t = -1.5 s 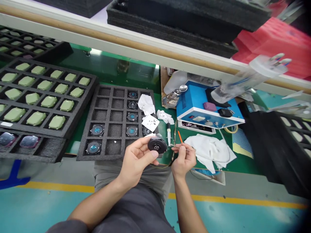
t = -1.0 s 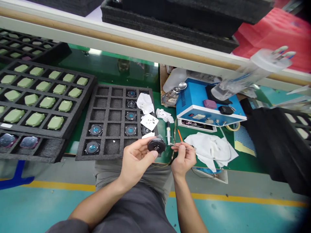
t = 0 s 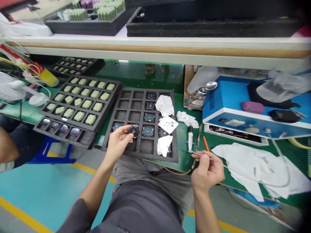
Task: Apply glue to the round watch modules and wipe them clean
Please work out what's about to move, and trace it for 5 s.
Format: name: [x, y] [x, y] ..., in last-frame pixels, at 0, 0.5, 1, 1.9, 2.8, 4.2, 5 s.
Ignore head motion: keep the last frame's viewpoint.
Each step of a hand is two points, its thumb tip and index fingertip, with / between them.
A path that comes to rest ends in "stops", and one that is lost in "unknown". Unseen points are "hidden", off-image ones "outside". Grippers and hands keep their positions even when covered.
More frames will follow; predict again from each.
round black watch module: [133, 131] [125, 119] stops
round black watch module: [148, 131] [148, 131] [148, 131] [149, 130] [164, 127] [165, 135] [166, 135]
glue syringe: [190, 138] [190, 138] [190, 138] [190, 138] [193, 135] [204, 127] [201, 129]
clear flexible tube with nozzle: [250, 179] [261, 184] [260, 182] [222, 159] [222, 159] [222, 159] hidden
left hand: [136, 134]/[133, 127] [127, 119]/[121, 109] [123, 113]/[120, 106] [149, 131]/[151, 127] [165, 130]/[160, 126] [166, 135]/[166, 129] [167, 135]/[167, 129]
right hand: [205, 154]/[203, 153] [208, 157]/[203, 154] [207, 156]/[202, 154] [187, 164]/[180, 161] [194, 139]/[194, 133] [259, 117]/[217, 142] [230, 118]/[216, 141]

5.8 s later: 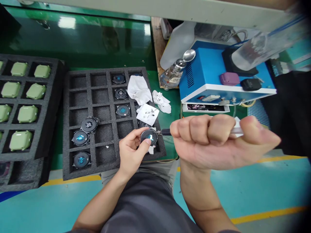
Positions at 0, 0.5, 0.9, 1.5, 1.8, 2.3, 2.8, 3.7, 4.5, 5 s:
glue syringe: [202, 131] [204, 133] [205, 130] [197, 131] [198, 131] [199, 131] [202, 130] [205, 129] [207, 130] [208, 131]
right hand: [257, 114]/[221, 143] [270, 118]/[226, 146] [301, 112]/[226, 139] [258, 112]/[220, 138] [259, 110]/[219, 137] [257, 112]/[220, 139] [259, 111]/[221, 136] [263, 109]/[225, 137] [264, 110]/[228, 136] [271, 114]/[229, 138]

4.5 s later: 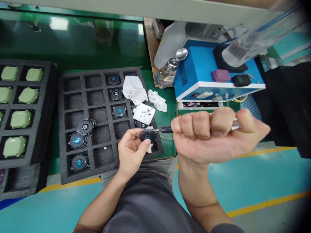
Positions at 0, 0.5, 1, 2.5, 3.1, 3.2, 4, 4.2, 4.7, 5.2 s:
round black watch module: [148, 136] [146, 136] [145, 135] [141, 133] [141, 130] [140, 130] [148, 128] stops
glue syringe: [199, 127] [200, 128] [200, 129] [234, 125] [169, 112] [167, 115] stops
clear flexible tube with nozzle: hidden hidden hidden [204, 140] [204, 140] [204, 140] [212, 131] [213, 129] [211, 126] [211, 125]
left hand: [150, 140]/[144, 133] [148, 139]/[141, 132] [146, 138]/[141, 132] [144, 135]/[137, 131] [144, 133]/[134, 128] [144, 133]/[134, 127] [150, 137]/[143, 124] stops
right hand: [249, 106]/[219, 132] [256, 109]/[221, 134] [260, 110]/[224, 137] outside/[265, 140] [168, 115]/[164, 111] [170, 119]/[167, 113] [164, 132]/[162, 131] [164, 130]/[162, 129] stops

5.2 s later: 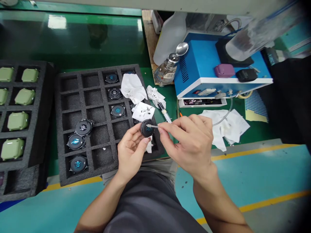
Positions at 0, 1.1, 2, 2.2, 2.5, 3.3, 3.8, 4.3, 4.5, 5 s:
clear flexible tube with nozzle: [214, 124] [224, 118] [226, 116] [223, 112] [225, 114] [224, 120] [224, 120] [233, 125] [242, 137] [240, 163]
right hand: [162, 128]/[160, 128] [166, 127]/[165, 129] [165, 125]/[163, 127] [167, 122]/[165, 124] [168, 124]/[166, 126] [167, 126]/[164, 127] [168, 126]/[164, 128] [171, 130]/[167, 130] [192, 142]/[189, 138] [215, 160]/[222, 167]

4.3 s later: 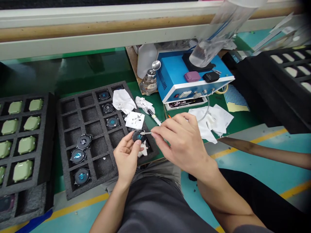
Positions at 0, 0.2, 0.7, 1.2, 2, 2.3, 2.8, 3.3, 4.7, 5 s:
round black watch module: [139, 137] [139, 136] [139, 137] [140, 136] [146, 137] stops
clear flexible tube with nozzle: [200, 120] [210, 129] [224, 153] [190, 133] [181, 124] [181, 123] [180, 123] [180, 121] [188, 119] [188, 121]
left hand: [140, 139]/[134, 131] [139, 140]/[133, 131] [141, 143]/[134, 132] [143, 143]/[136, 131] [145, 142]/[143, 131] [146, 142]/[143, 131] [147, 143]/[143, 131] [146, 143]/[142, 132] [147, 142]/[144, 132] [148, 142]/[144, 133]
right hand: [155, 132]/[154, 133] [174, 139]/[171, 137] [202, 153]/[211, 158] [172, 134]/[165, 131] [157, 127]/[156, 126] [157, 127]/[155, 127] [156, 128]/[154, 126] [156, 128]/[153, 128] [157, 130]/[154, 132] [157, 131]/[153, 133]

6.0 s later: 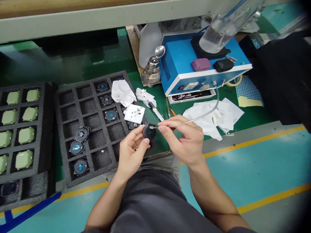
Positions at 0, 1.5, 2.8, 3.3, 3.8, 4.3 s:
round black watch module: [150, 131] [157, 128] stops
clear flexible tube with nozzle: [195, 119] [205, 110] stops
left hand: [152, 139]/[147, 127] [159, 133]/[155, 124] stops
right hand: [161, 127]/[158, 129] [166, 121]/[164, 125] stops

